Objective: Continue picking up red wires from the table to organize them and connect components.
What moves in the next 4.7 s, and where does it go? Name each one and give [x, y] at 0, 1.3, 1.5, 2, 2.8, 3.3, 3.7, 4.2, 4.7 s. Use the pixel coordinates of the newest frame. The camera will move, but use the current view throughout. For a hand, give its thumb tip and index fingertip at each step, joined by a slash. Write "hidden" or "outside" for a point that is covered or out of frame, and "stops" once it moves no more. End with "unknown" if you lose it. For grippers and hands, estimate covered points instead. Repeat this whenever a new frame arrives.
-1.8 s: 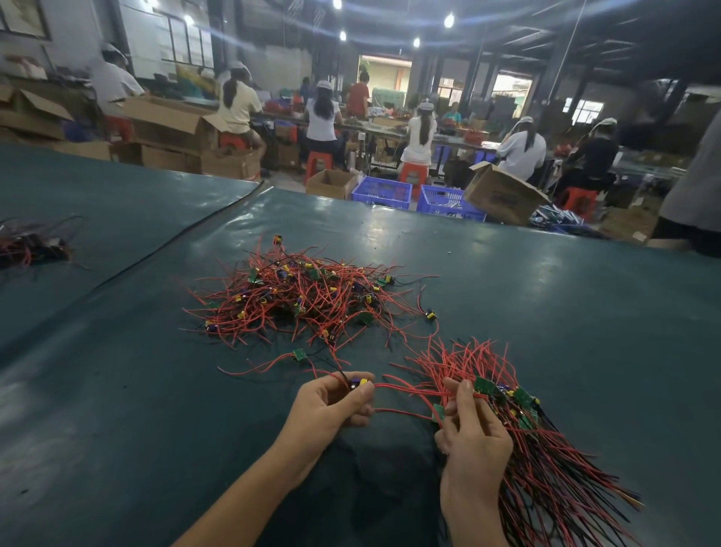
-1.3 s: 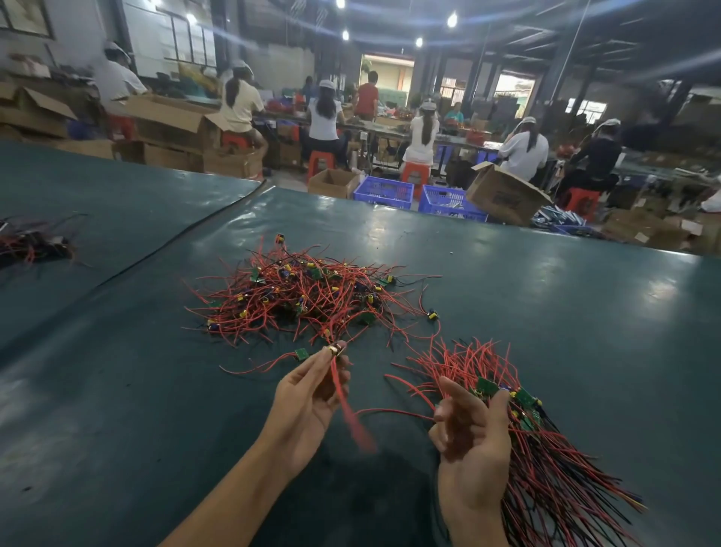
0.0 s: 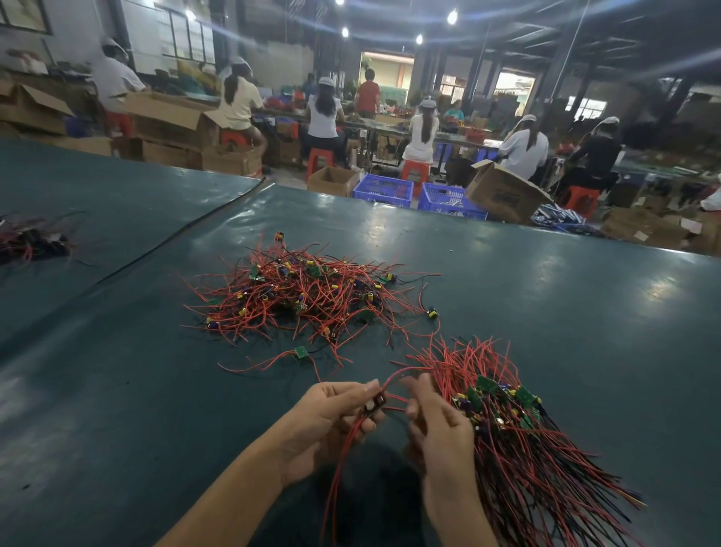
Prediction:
small circuit board with red and black wires: [376, 401] [397, 392] [396, 399] [457, 386] [485, 401] [461, 403] stops
small circuit board with red and black wires: [301, 352] [301, 352] [301, 352] [301, 352] [301, 352] [309, 345] [341, 357] [381, 393] [388, 398]
left hand: [385, 389]/[393, 405] [380, 388]/[399, 374] [388, 400]/[399, 368] [357, 369]/[377, 379] [299, 355]/[292, 339] [296, 351]/[301, 338] [334, 355]/[331, 345] [368, 387]/[365, 381] [370, 369]/[396, 410]
right hand: [420, 379]/[398, 401] [387, 396]/[385, 383] [397, 392]/[389, 394] [450, 388]/[456, 378] [463, 405]/[469, 400] [415, 403]/[475, 397] [395, 395]/[379, 402] [399, 393]/[388, 378] [413, 389]/[394, 402]

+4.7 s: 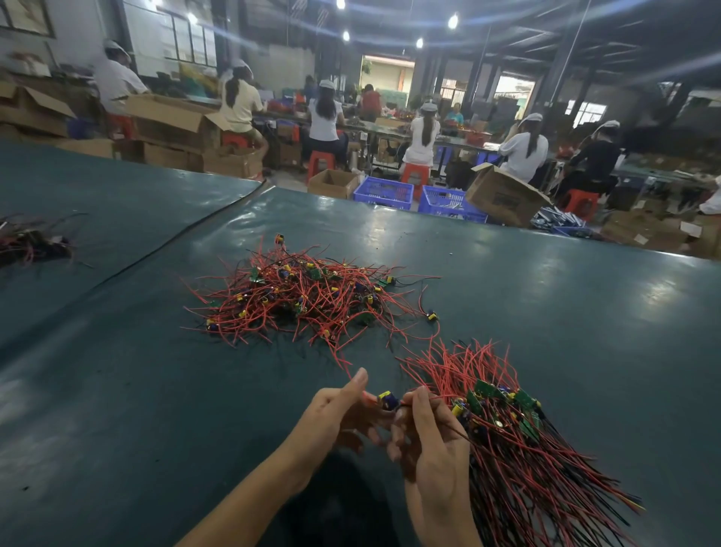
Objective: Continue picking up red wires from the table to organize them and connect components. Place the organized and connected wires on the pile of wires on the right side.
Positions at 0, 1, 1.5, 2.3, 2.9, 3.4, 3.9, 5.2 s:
small circuit board with red and black wires: [388, 400] [388, 404] [393, 417] [381, 409] [382, 408] [367, 395] [350, 405] [369, 405]
left hand: [370, 371]/[395, 413] [399, 402]/[390, 429] [401, 403]/[386, 436] [401, 406]/[391, 430] [393, 387]/[380, 424] [378, 377]/[366, 410] [367, 385]/[358, 413] [396, 395]/[395, 428]
right hand: [412, 392]/[393, 404] [396, 393]/[379, 400] [444, 381]/[435, 390] [405, 389]/[383, 395] [483, 385]/[461, 380] [484, 393]/[483, 371] [421, 389]/[395, 386] [397, 395]/[387, 396]

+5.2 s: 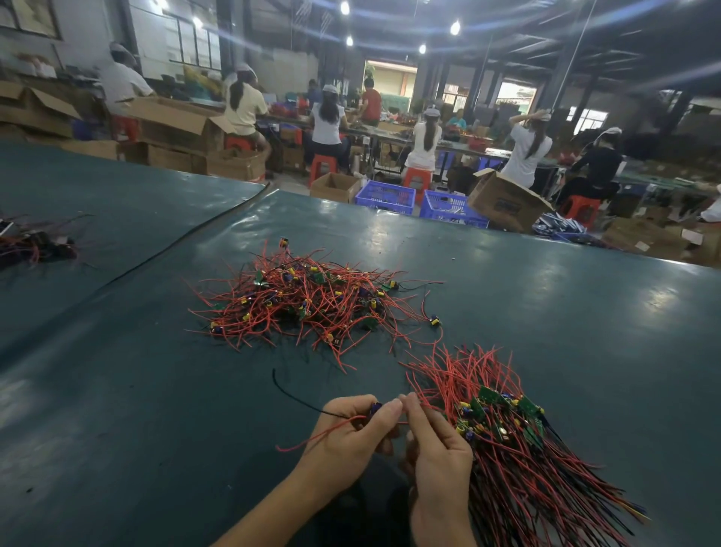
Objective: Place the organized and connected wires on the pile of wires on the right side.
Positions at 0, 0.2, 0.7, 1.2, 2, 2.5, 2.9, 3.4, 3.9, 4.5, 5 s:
small circuit board with red and black wires: [375, 411] [383, 414] [368, 402] [373, 415] [435, 405] [483, 419] [459, 427] stops
left hand: [402, 401]/[401, 434] [411, 410]/[401, 444] [399, 392]/[390, 427] [394, 411]/[386, 443] [395, 401]/[407, 401] [347, 361]/[373, 399] [324, 354]/[350, 388] [276, 348]/[257, 313] [267, 327]/[254, 324] [263, 324]/[264, 348] [382, 414]/[377, 436]
right hand: [403, 401]/[392, 402] [444, 390]/[431, 392] [445, 385]/[427, 396] [480, 391]/[464, 387] [450, 389]/[429, 391] [495, 385]/[471, 381] [431, 421]/[451, 387] [382, 427]/[376, 412] [403, 419]/[401, 404] [393, 423]/[392, 411] [378, 431]/[384, 388]

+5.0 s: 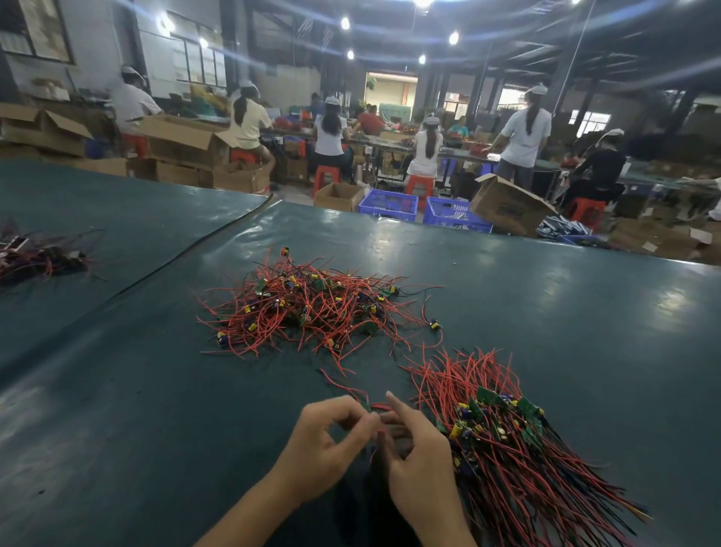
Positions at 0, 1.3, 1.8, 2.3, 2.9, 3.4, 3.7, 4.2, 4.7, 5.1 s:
small circuit board with red and black wires: [375, 418] [379, 409] [361, 413] [348, 422] [346, 411] [350, 421] [347, 419] [341, 402] [336, 376] [299, 355]
left hand: [376, 413]/[373, 436] [364, 401]/[368, 409] [354, 404]/[356, 413] [357, 391]/[344, 405] [374, 414]/[370, 422] [374, 421]/[364, 439] [375, 418]/[364, 436] [375, 404]/[358, 423] [343, 381]/[348, 379] [301, 357]/[310, 359]
right hand: [376, 432]/[381, 390] [393, 412]/[376, 435] [365, 408]/[357, 411] [379, 392]/[364, 415] [384, 400]/[368, 404] [411, 391]/[391, 397] [370, 402]/[353, 412] [446, 383]/[431, 385] [446, 393]/[431, 392] [412, 399]/[397, 410]

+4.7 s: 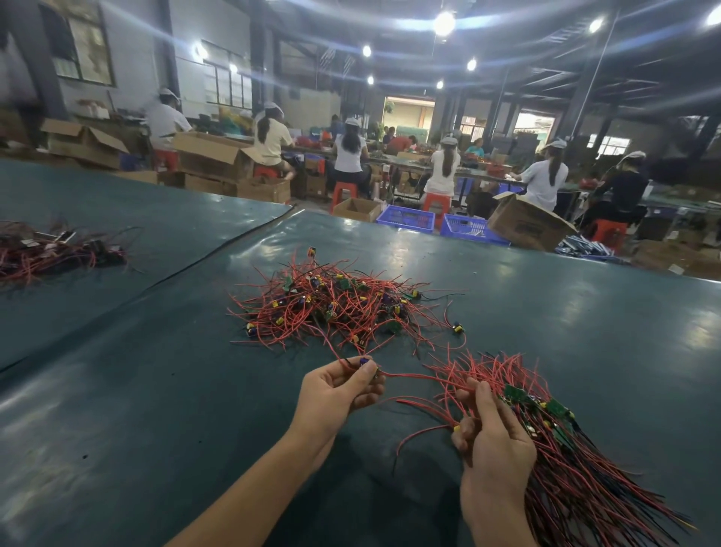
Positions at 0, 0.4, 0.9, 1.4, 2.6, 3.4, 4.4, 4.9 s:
small circuit board with red and black wires: [366, 362] [330, 339] [387, 401] [399, 399] [399, 412] hidden hidden hidden
left hand: [373, 368]/[377, 366] [333, 341]/[340, 345] [400, 377]/[400, 414] [407, 374]/[419, 413] [413, 392]/[402, 429] [393, 368]/[415, 401] [327, 341]/[333, 344] [298, 335]/[296, 320]
right hand: [477, 383]/[462, 381] [442, 388]/[428, 396] [398, 393]/[383, 397] [417, 388]/[404, 392] [455, 377]/[438, 380] [388, 394]/[378, 391] [462, 385]/[459, 377] [448, 378]/[449, 370]

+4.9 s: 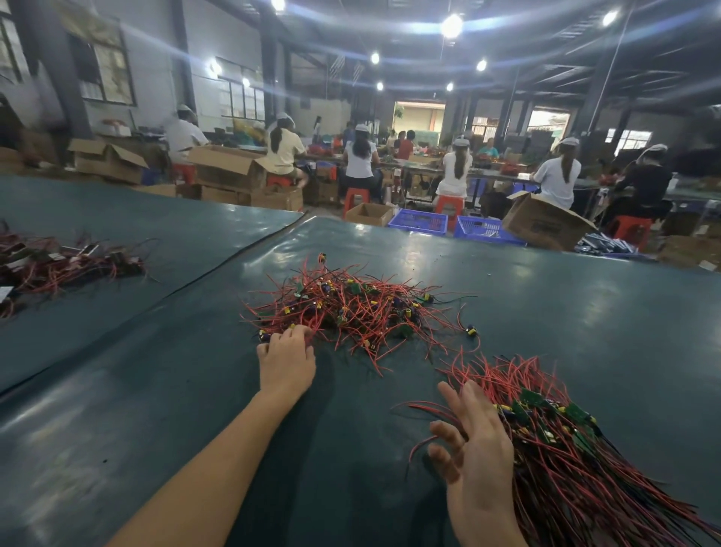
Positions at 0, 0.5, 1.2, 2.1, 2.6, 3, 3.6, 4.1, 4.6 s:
small circuit board with red and black wires: hidden [331, 343] [405, 398] [410, 394] [415, 405] [416, 407] [394, 372] [365, 354] [405, 419]
left hand: [309, 341]/[308, 326] [331, 361]/[343, 360] [394, 376]/[406, 428] [408, 387]/[411, 391] [420, 393]/[410, 429] [422, 397]/[414, 430] [391, 370]/[399, 392] [358, 349]/[374, 364] [416, 392]/[429, 416]
right hand: [461, 382]/[462, 374] [435, 386]/[432, 380] [436, 387]/[425, 377] [421, 389]/[406, 394] [487, 382]/[474, 382] [416, 392]/[402, 400] [504, 381]/[482, 383] [547, 383]/[481, 373] [411, 397]/[398, 404]

